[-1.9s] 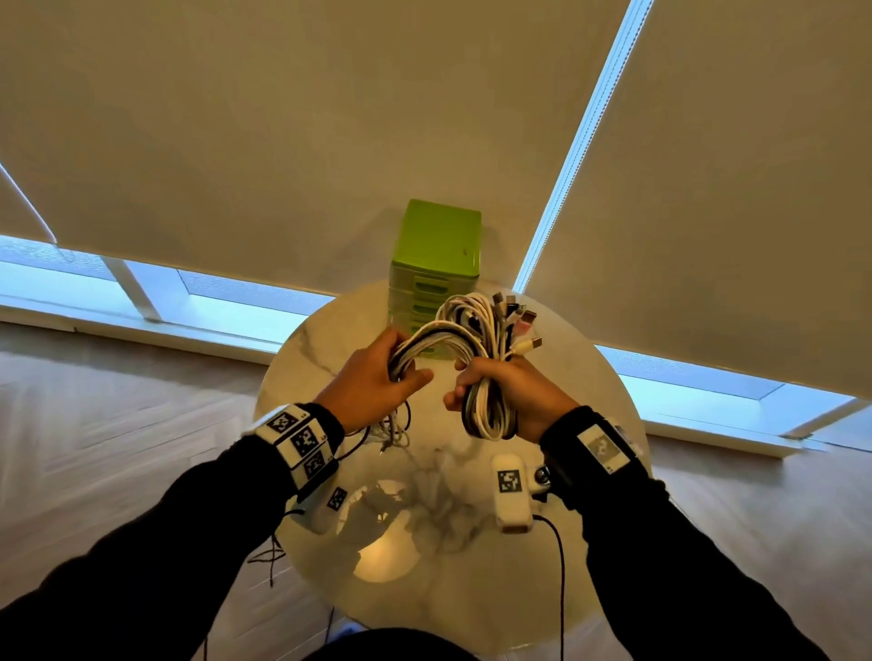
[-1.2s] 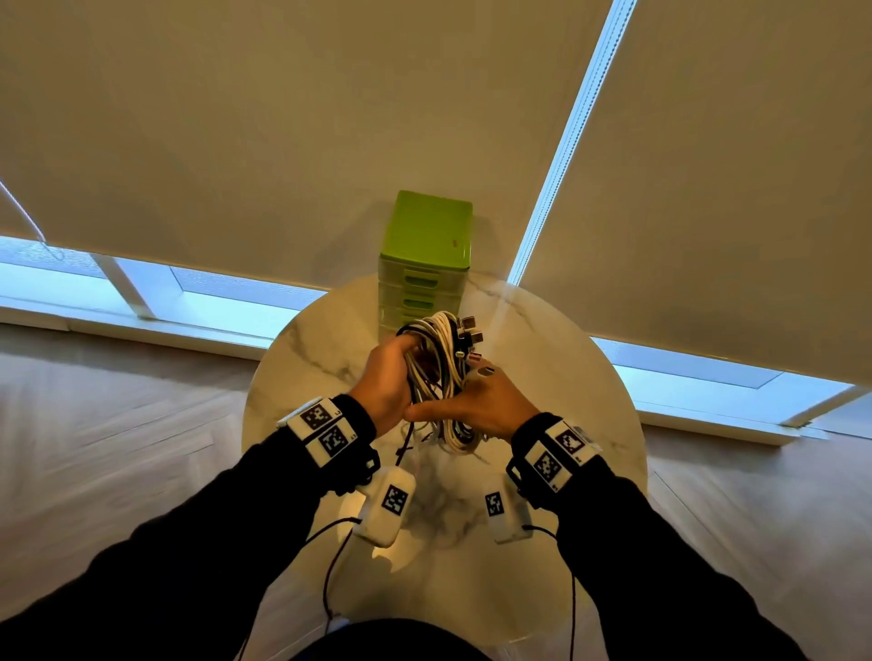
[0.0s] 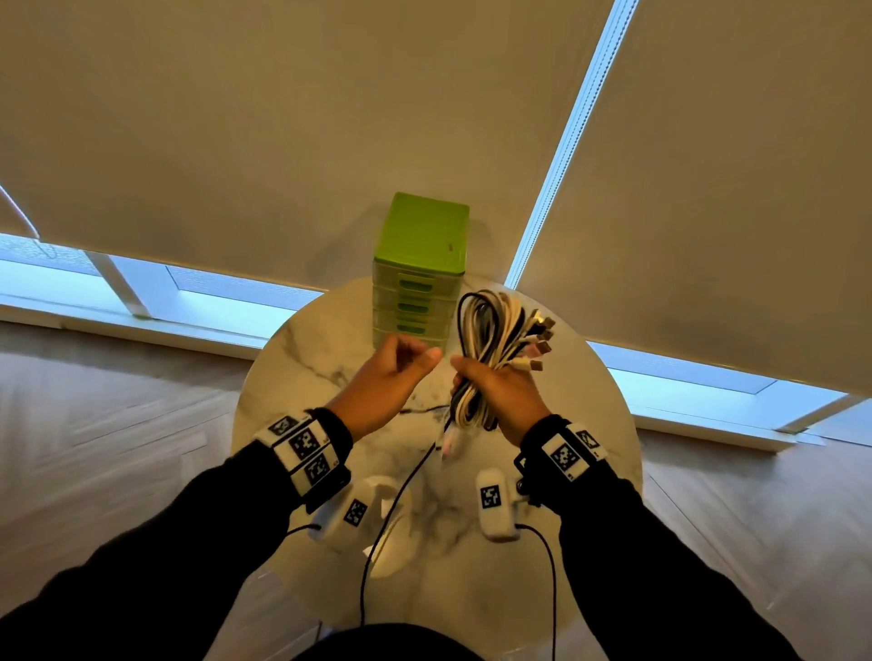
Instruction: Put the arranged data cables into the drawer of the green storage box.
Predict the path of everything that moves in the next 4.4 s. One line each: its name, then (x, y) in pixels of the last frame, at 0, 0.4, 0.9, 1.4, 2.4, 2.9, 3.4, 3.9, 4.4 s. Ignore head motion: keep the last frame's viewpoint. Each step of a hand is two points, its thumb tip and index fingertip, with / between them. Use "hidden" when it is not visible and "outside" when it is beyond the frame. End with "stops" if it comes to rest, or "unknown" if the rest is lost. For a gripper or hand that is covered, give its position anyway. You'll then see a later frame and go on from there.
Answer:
bundle of white and black data cables: (488, 349) (494, 340) (471, 372) (457, 398) (441, 414) (431, 416) (502, 354) (498, 378) (453, 400)
left hand: (434, 347)/(429, 351) (429, 360)/(458, 371) (430, 377)/(450, 365) (431, 389)/(437, 398) (400, 359)/(446, 372) (395, 364)/(432, 377) (405, 449)/(395, 473) (394, 424)/(365, 435) (418, 346)/(441, 352)
right hand: (454, 358)/(454, 379) (451, 346)/(444, 362) (434, 382)/(427, 387) (420, 442)/(410, 429) (415, 445)/(411, 430) (402, 447)/(399, 450) (465, 372)/(464, 382) (468, 401)/(478, 403) (413, 422)/(428, 425)

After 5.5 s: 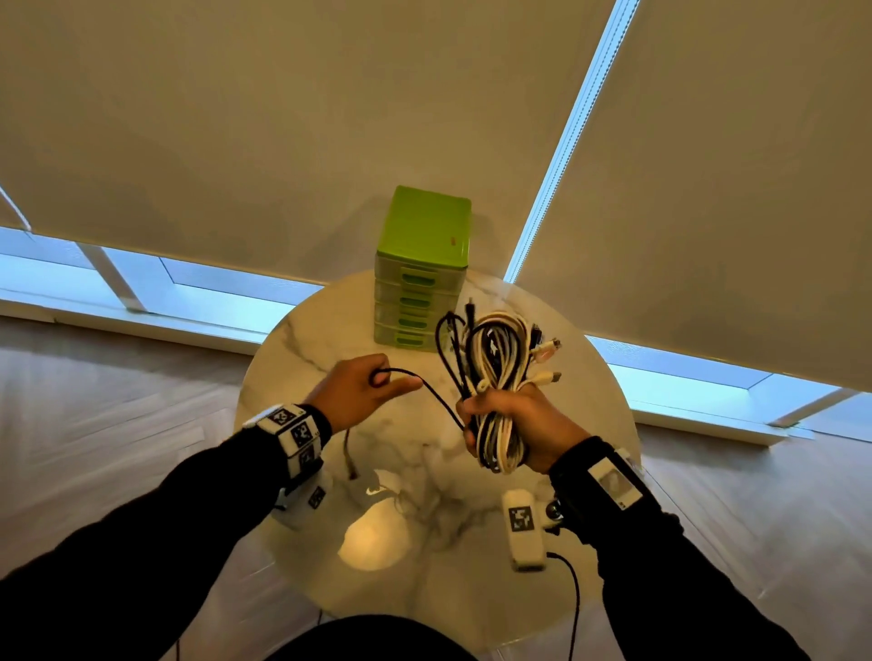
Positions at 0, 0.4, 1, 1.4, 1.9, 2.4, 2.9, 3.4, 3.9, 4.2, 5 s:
bundle of white and black data cables: (496, 379) (460, 397) (464, 406) (468, 383) (463, 392) (470, 415) (454, 396) (400, 358) (394, 360) (385, 385) (395, 367)
translucent drawer with green handle: (409, 339) (409, 339) (409, 339) (409, 339) (411, 335) (406, 363) (391, 382) stops
left hand: (420, 382)/(377, 387) (412, 334)/(452, 352) (406, 356)/(437, 372) (395, 369)/(407, 371) (406, 337)/(417, 341) (397, 384)/(410, 387) (383, 419)/(391, 428) (361, 400)/(367, 379) (363, 387)/(373, 375) (416, 346)/(402, 345) (405, 349)/(412, 345)
right hand: (460, 406)/(466, 416) (427, 421)/(433, 405) (436, 433)/(437, 428) (442, 405)/(435, 408) (446, 411)/(461, 412) (444, 437)/(463, 445) (440, 423)/(451, 419) (383, 375)/(385, 374) (376, 365)/(394, 370) (367, 366)/(390, 353) (389, 385)/(413, 357)

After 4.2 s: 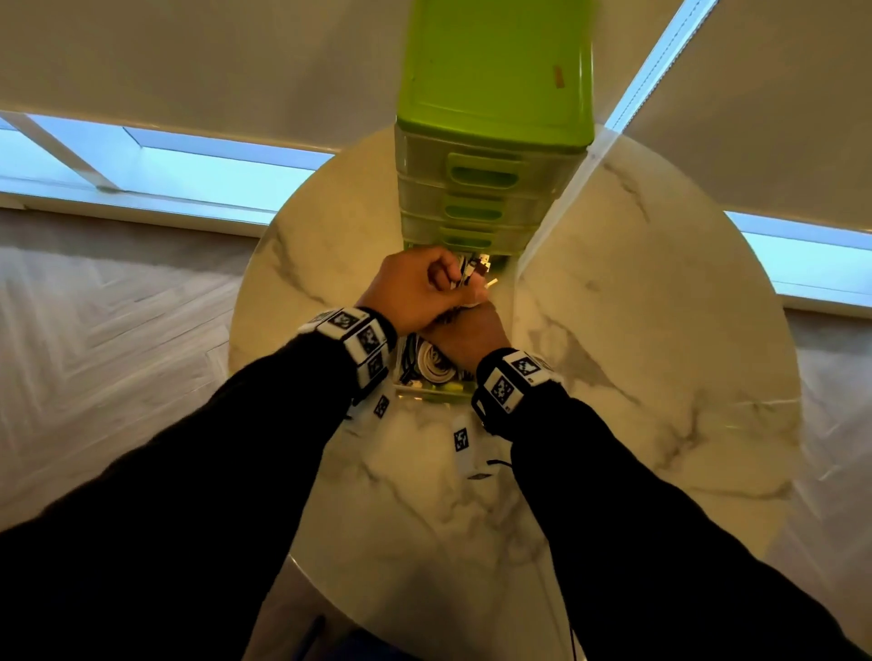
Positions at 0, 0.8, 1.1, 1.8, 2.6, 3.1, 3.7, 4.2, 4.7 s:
bundle of white and black data cables: (436, 349) (449, 319) (441, 313) (442, 304) (435, 289) (434, 281) (443, 264) (456, 249) hidden
translucent drawer with green handle: (441, 360) (441, 360) (441, 360) (441, 360) (438, 319) (442, 309) (450, 285) (461, 264) (468, 250)
left hand: (483, 288)/(458, 283) (463, 284)/(472, 274) (428, 307)/(456, 266) (443, 305)/(436, 266) (428, 252)/(411, 207) (432, 245)/(412, 182) (442, 242)/(414, 185) (438, 240)/(410, 185) (429, 243)/(410, 197)
right hand: (405, 316)/(437, 282) (443, 348)/(475, 295) (440, 328)/(471, 287) (436, 391)/(444, 303) (434, 364)/(443, 279) (448, 353)/(444, 259) (481, 301)/(459, 260) (491, 280)/(482, 261) (530, 249)/(527, 237)

